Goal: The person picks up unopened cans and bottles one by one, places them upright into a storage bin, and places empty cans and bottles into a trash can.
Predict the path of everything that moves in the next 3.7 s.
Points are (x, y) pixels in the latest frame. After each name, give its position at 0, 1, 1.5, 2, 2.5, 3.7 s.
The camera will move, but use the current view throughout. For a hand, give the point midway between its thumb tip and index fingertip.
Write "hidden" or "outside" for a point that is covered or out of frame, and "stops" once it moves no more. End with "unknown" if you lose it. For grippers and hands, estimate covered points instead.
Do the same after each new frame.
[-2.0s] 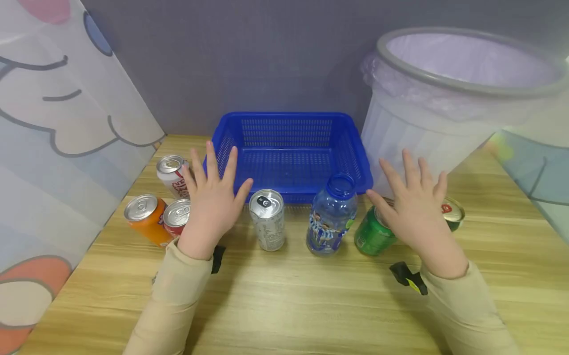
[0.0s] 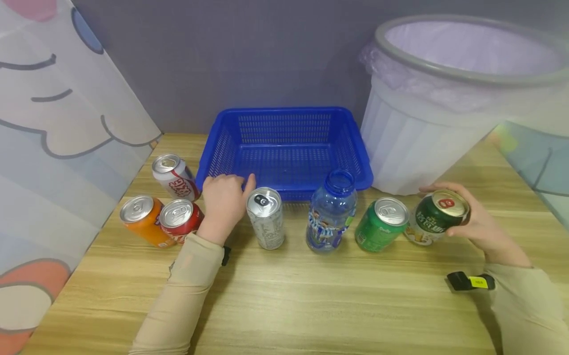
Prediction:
dark green and white can with gold top: (435, 218) (430, 218) (430, 216) (435, 212) (443, 201) (420, 143)
right hand: (444, 208) (433, 209) (432, 206) (439, 200) (448, 187) (420, 130)

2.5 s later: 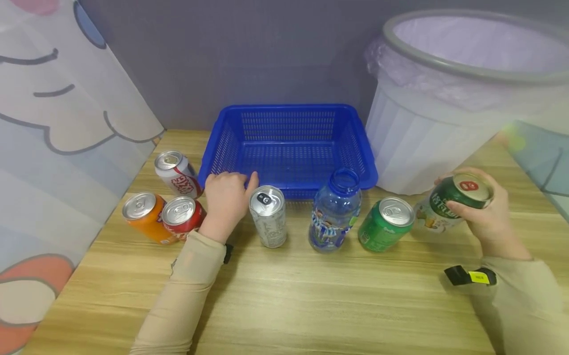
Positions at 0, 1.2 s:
dark green and white can with gold top: (452, 203) (433, 142)
right hand: (455, 188) (428, 129)

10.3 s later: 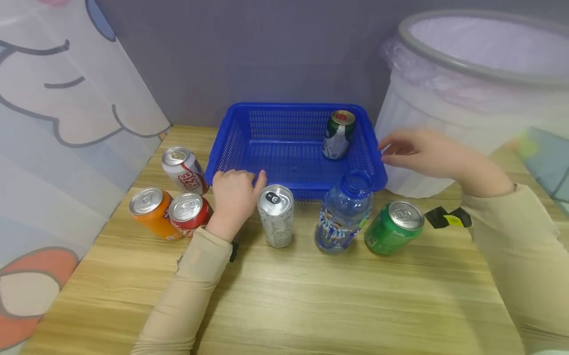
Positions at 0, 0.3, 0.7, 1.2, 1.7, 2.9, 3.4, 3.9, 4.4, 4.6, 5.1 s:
right hand: (385, 155) (395, 168) (401, 181) (404, 192) (401, 219) (397, 228) (400, 229) (392, 229) (389, 227) (389, 227) (398, 221)

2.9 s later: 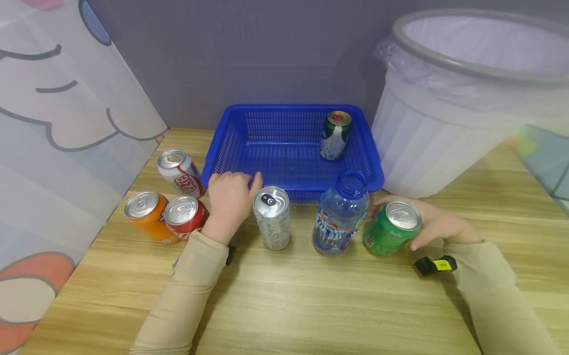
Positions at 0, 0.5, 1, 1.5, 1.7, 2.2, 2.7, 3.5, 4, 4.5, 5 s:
bright green soda can: (391, 229) (391, 229) (391, 227) (389, 227) (389, 227) (397, 222) (400, 222) (406, 212) (411, 201) (414, 183) (406, 168)
right hand: (394, 229) (397, 230) (389, 230) (386, 228) (386, 228) (395, 222) (398, 221) (402, 210) (411, 197) (412, 178) (402, 156)

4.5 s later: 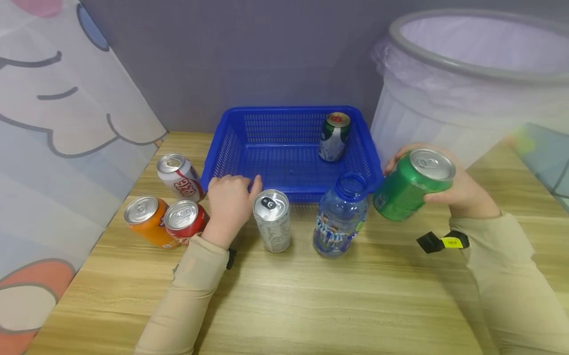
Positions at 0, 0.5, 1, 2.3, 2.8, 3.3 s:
bright green soda can: (413, 184) (405, 169) (391, 155) (360, 158) (351, 159) (343, 159)
right hand: (412, 179) (402, 157) (390, 143) (357, 148) (348, 154) (342, 153)

